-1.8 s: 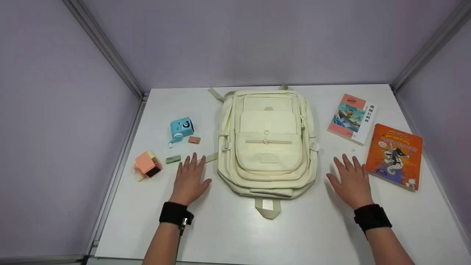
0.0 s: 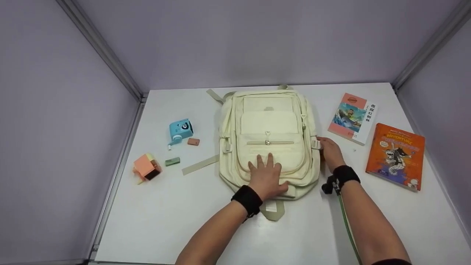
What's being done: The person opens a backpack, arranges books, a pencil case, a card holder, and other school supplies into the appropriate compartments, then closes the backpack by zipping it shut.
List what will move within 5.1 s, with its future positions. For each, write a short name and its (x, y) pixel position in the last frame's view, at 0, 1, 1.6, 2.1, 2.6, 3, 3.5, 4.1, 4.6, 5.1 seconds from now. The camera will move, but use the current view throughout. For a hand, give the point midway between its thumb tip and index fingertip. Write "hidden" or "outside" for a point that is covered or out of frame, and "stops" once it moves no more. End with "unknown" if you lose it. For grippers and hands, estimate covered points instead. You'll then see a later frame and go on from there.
left hand: (282, 173) (276, 162) (278, 168) (303, 175) (299, 165) (299, 166) (300, 167) (312, 169) (311, 169) (300, 165)

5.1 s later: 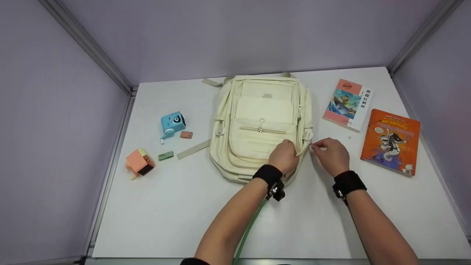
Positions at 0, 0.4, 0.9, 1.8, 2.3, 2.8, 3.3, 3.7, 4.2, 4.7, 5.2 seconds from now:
left hand: (295, 155) (295, 155) (298, 161) (285, 158) (285, 158) (285, 162) (257, 164) (263, 156) (264, 156) (264, 156) (264, 159)
right hand: (313, 146) (308, 154) (306, 156) (312, 161) (304, 168) (297, 170) (298, 169) (305, 166) (300, 168) (285, 169) (276, 170)

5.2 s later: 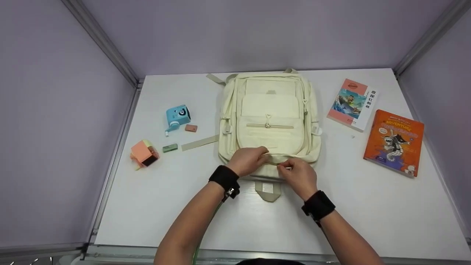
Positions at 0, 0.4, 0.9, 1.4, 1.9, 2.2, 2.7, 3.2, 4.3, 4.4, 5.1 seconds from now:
left hand: (267, 155) (250, 157) (258, 151) (259, 150) (260, 151) (257, 155) (245, 154) (245, 154) (245, 153) (243, 153) (243, 166)
right hand: (279, 165) (280, 165) (283, 163) (272, 163) (260, 164) (259, 164) (259, 162) (259, 161) (241, 164) (241, 165) (239, 171)

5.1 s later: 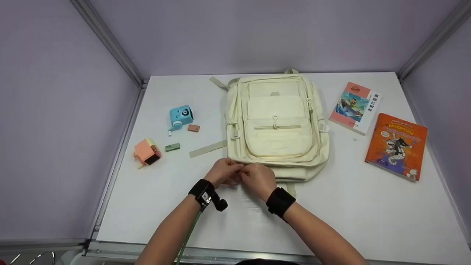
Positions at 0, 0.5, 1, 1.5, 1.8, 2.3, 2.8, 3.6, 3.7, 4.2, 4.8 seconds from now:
left hand: (244, 167) (243, 169) (239, 169) (240, 166) (239, 165) (228, 160) (227, 157) (224, 147) (223, 144) (223, 134) (223, 130)
right hand: (240, 171) (239, 176) (246, 159) (246, 158) (247, 158) (248, 159) (244, 159) (241, 159) stops

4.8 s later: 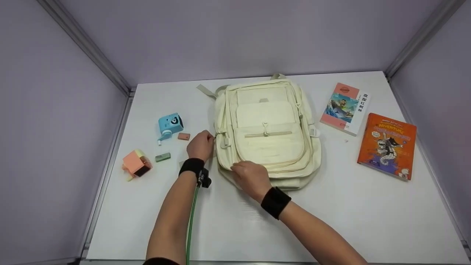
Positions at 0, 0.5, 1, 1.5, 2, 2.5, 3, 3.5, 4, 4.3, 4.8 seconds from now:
left hand: (214, 138) (228, 145) (241, 165) (240, 163) (253, 161) (252, 153) (251, 140) (253, 131) stops
right hand: (233, 169) (233, 170) (243, 168) (281, 165) (285, 160) (291, 149) (354, 134) (395, 157) (395, 160) (397, 159) (393, 156)

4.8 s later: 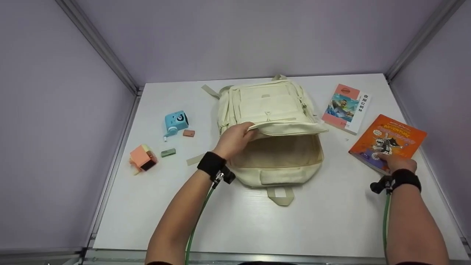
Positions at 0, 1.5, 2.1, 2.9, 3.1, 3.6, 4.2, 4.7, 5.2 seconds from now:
orange book: (387, 145) (318, 158) (280, 142) (272, 141) stops
right hand: (392, 155) (335, 159) (293, 131) (283, 130) unknown

